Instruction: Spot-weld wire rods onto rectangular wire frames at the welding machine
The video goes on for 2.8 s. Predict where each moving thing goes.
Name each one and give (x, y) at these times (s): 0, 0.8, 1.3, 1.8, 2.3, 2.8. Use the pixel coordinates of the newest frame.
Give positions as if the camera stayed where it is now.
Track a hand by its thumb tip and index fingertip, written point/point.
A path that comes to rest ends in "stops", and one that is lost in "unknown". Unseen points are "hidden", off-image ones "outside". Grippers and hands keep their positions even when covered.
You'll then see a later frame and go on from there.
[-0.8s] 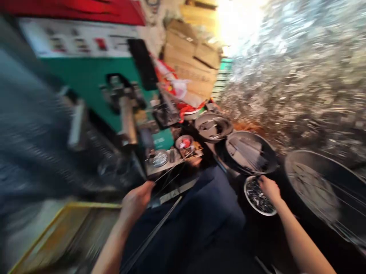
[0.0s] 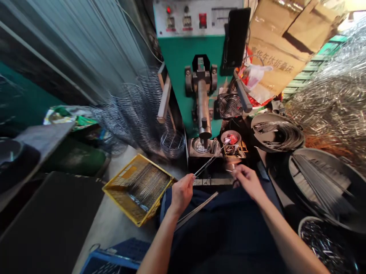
rectangular wire frame with crossbar: (201, 167) (200, 161) (200, 158) (199, 158) (198, 159) (202, 153)
short metal pin: (230, 171) (205, 160) (206, 157) (204, 154) (205, 152) (211, 147)
left hand: (193, 178)/(195, 178) (187, 179)/(192, 179) (189, 176)/(192, 176) (189, 174)/(192, 174) (188, 173)/(191, 174) (193, 164)/(196, 167)
right hand: (235, 171)/(238, 176) (206, 159)/(208, 163) (207, 156)/(209, 159) (206, 154)/(209, 158) (206, 154)/(209, 158) (211, 148)/(214, 153)

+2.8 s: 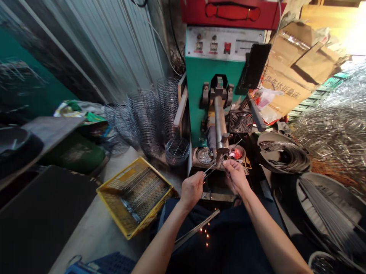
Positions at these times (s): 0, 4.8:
left hand: (204, 177)/(205, 180) outside/(164, 237)

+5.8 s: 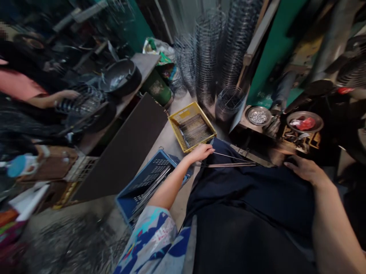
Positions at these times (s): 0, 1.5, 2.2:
right hand: (284, 162)/(285, 160) (283, 163)/(284, 160) (242, 166)/(232, 161)

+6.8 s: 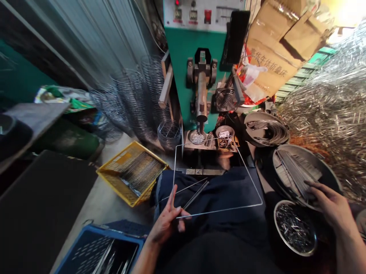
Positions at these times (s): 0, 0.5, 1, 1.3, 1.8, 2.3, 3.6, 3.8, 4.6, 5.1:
straight wire rod: (297, 175) (237, 169) (238, 162) (239, 162) (203, 168) (208, 174) stops
left hand: (181, 205)/(174, 188) (181, 209)/(173, 190) (180, 207)/(173, 188) (181, 206)/(173, 188) (190, 208)/(184, 188) (186, 208)/(179, 188) (180, 217)/(169, 194) (179, 218)/(170, 194) stops
right hand: (308, 187)/(306, 182) (251, 185)/(244, 180) (255, 179)/(247, 172) (253, 178)/(245, 171) (219, 192)/(209, 182) (218, 205)/(212, 186) (223, 216)/(209, 196) (224, 216)/(209, 197) (223, 218)/(209, 199) (223, 218)/(210, 200)

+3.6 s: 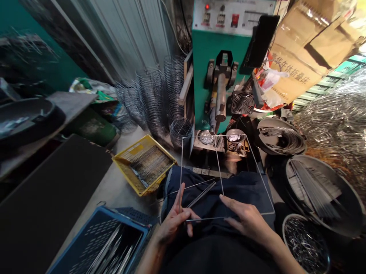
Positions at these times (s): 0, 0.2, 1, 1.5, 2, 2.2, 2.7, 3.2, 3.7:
rectangular wire frame: (222, 177) (222, 177) (222, 176) (222, 177) (221, 175) (221, 173) (218, 146) (214, 114) (212, 113)
straight wire rod: (220, 171) (220, 171) (220, 172) (221, 172) (220, 171) (221, 170) (218, 146) (212, 114) (211, 113)
left hand: (190, 211)/(180, 188) (189, 212)/(181, 188) (188, 214)/(180, 188) (188, 214)/(180, 187) (187, 211)/(179, 188) (188, 212)/(183, 188) (190, 174)/(184, 157) (190, 134)/(187, 124) (188, 133)/(182, 123)
right hand: (232, 218)/(220, 196) (233, 218)/(220, 196) (231, 220)/(220, 198) (232, 220)/(220, 199) (231, 218)/(219, 197) (231, 218)/(221, 196) (221, 180)/(216, 164) (223, 136)/(223, 126) (220, 133)/(222, 126)

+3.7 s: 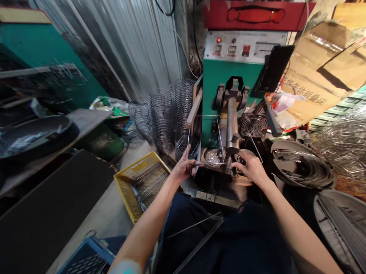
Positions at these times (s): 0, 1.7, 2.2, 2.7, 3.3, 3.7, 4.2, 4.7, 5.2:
rectangular wire frame: (222, 139) hidden (236, 192) (227, 185) (223, 182) (221, 181) (216, 177) (217, 172) (217, 171)
straight wire rod: (221, 139) hidden (240, 196) hidden hidden hidden hidden hidden hidden
short metal pin: hidden hidden outside (350, 264) (235, 199) (228, 185) (222, 176) (222, 172) (222, 170)
right hand: (232, 163)/(234, 153) outside outside (352, 264)/(353, 265) (234, 198)/(235, 203) (230, 184)/(230, 189) (225, 175)/(225, 180) (224, 171)/(226, 176) (225, 170)/(227, 175)

